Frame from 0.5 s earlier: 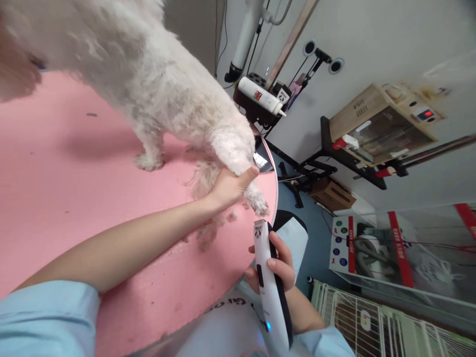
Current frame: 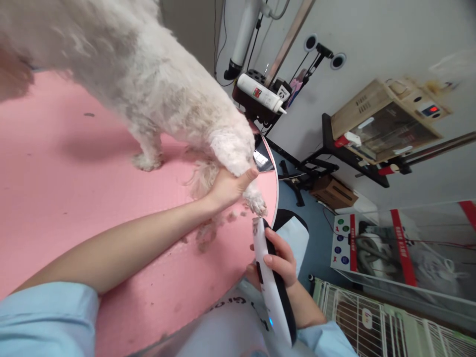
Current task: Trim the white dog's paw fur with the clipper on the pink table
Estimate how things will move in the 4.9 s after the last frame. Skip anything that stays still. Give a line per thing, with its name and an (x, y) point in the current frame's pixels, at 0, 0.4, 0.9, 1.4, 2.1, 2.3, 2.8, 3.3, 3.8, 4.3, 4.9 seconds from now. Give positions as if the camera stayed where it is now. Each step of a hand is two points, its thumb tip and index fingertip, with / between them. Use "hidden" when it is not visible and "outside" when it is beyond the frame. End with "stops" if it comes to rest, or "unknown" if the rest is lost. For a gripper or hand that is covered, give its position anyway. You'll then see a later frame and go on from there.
white and black hair clipper: (273, 280) (261, 278) (265, 271) (275, 239) (296, 232) (285, 274) (273, 267) (278, 253) (288, 263) (280, 254) (278, 266)
white dog: (145, 77) (148, 78) (142, 78) (142, 71) (149, 78) (157, 76) (150, 75) (151, 76) (147, 71) (145, 72) (142, 73)
left hand: (261, 165)/(254, 171) (262, 165)/(255, 166) (261, 165)/(256, 168) (253, 167)/(248, 173) (267, 197)/(247, 202) (275, 195)/(262, 200) (269, 194)/(264, 194) (272, 193)/(265, 194) (270, 194)/(261, 198) (270, 194)/(263, 196) (269, 192)/(260, 201)
right hand: (243, 269)/(262, 259) (239, 265)/(252, 267) (247, 257)/(262, 256) (262, 250)/(251, 216) (294, 236)/(287, 219) (256, 249)/(282, 243) (246, 245)/(274, 243) (255, 235)/(277, 222) (263, 259)/(282, 234) (258, 251)/(276, 228) (261, 243)/(267, 242)

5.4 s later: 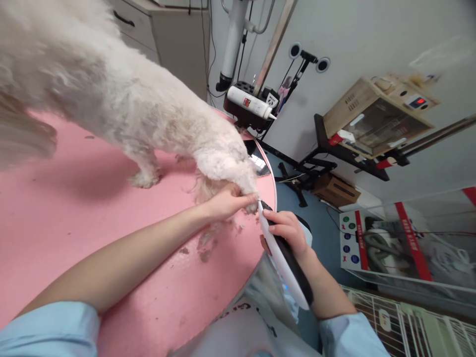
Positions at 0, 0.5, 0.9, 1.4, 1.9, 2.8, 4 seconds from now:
white and black hair clipper: (286, 256) (308, 245) (302, 247) (295, 248) (302, 239) (261, 259) (293, 260)
white dog: (125, 97) (122, 98) (130, 100) (133, 98) (136, 97) (142, 100) (145, 103)
left hand: (264, 197)/(254, 206) (264, 198)/(260, 203) (269, 198)/(263, 202) (267, 196)/(260, 200) (267, 194)/(264, 199) stops
right hand: (263, 238)/(268, 230) (274, 239)/(284, 219) unknown

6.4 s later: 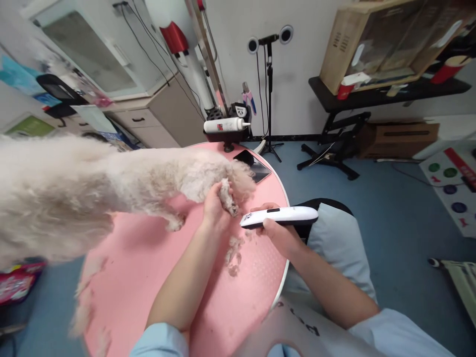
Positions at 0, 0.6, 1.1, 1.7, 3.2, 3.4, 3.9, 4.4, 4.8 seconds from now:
white and black hair clipper: (280, 216) (278, 201) (277, 204) (274, 204) (279, 233) (274, 237) (263, 248) (280, 227) (281, 214)
right hand: (262, 219)/(262, 212) (261, 210)/(265, 195) (262, 214)/(263, 198) (262, 214)/(260, 199) (249, 237)/(261, 217) (248, 240)/(259, 216) (241, 255)/(251, 223) (273, 233)/(266, 214) (259, 217)/(268, 205)

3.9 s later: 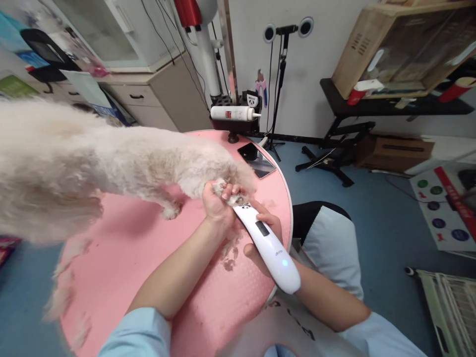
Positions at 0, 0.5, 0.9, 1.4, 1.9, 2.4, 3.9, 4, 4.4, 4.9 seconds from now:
white and black hair clipper: (268, 246) (287, 225) (287, 212) (273, 205) (267, 206) (284, 209) (243, 175) (241, 175) (271, 182) (270, 184)
white dog: (113, 163) (114, 162) (117, 161) (114, 162) (110, 159) (111, 151) (102, 155) (102, 157) (106, 159) (110, 157)
left hand: (218, 181)/(219, 191) (218, 180)/(217, 193) (225, 185)/(221, 182) (221, 185)/(216, 183) (221, 186)/(215, 183) (219, 183)/(213, 182) (225, 183)/(221, 183) (226, 183)/(220, 184) (217, 182)/(213, 180) (219, 184)/(213, 184)
right hand: (245, 250)/(256, 218) (280, 231)/(271, 210) (265, 213)/(274, 202) (265, 207)/(265, 197) (270, 208)/(263, 205) (259, 220)/(265, 203) (224, 193)/(233, 184) (223, 196)/(232, 183) (254, 193)/(254, 187) (261, 197)/(258, 181)

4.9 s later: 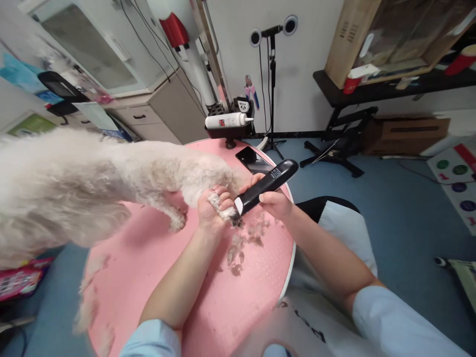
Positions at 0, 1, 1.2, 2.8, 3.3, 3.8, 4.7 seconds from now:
white and black hair clipper: (266, 186) (263, 189) (264, 190) (248, 224) (272, 213) (293, 219) (283, 223)
white dog: (115, 178) (113, 185) (111, 188) hidden (108, 182) (106, 185) (99, 182)
right hand: (259, 200)/(255, 184) (259, 200)/(253, 186) (256, 199)/(252, 187) (239, 237)/(240, 225) (279, 196)/(265, 210) (278, 224)/(281, 209) (259, 228)/(269, 208)

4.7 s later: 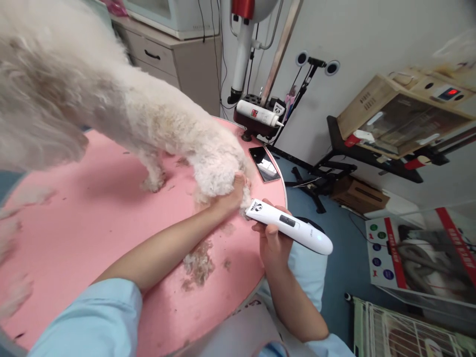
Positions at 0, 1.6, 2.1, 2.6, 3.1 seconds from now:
white and black hair clipper: (290, 226) (274, 231) (261, 273) (258, 264) (253, 260)
white dog: (119, 101) (123, 96) (119, 96) (114, 96) (110, 96)
left hand: (239, 171)/(246, 191) (254, 177)/(247, 182) unknown
right hand: (269, 223)/(277, 209) (278, 234)/(260, 226) (249, 252)/(253, 253) (258, 240)/(251, 246) (256, 238)/(244, 242)

